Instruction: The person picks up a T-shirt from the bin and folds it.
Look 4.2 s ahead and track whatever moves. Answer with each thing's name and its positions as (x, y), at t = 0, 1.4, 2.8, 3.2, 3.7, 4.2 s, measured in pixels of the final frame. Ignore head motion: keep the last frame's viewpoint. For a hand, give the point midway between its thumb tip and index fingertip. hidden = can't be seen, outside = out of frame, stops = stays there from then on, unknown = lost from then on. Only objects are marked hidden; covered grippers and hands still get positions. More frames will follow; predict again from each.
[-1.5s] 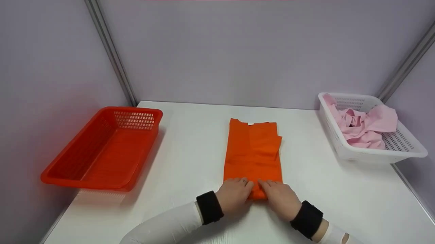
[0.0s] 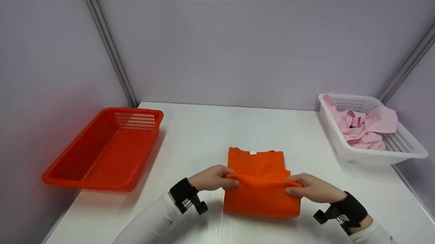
orange T-shirt: (261, 184) (257, 172) (253, 170) stops
left hand: (233, 186) (234, 151) (227, 158) (241, 190) (228, 191) (241, 172)
right hand: (285, 193) (273, 154) unknown

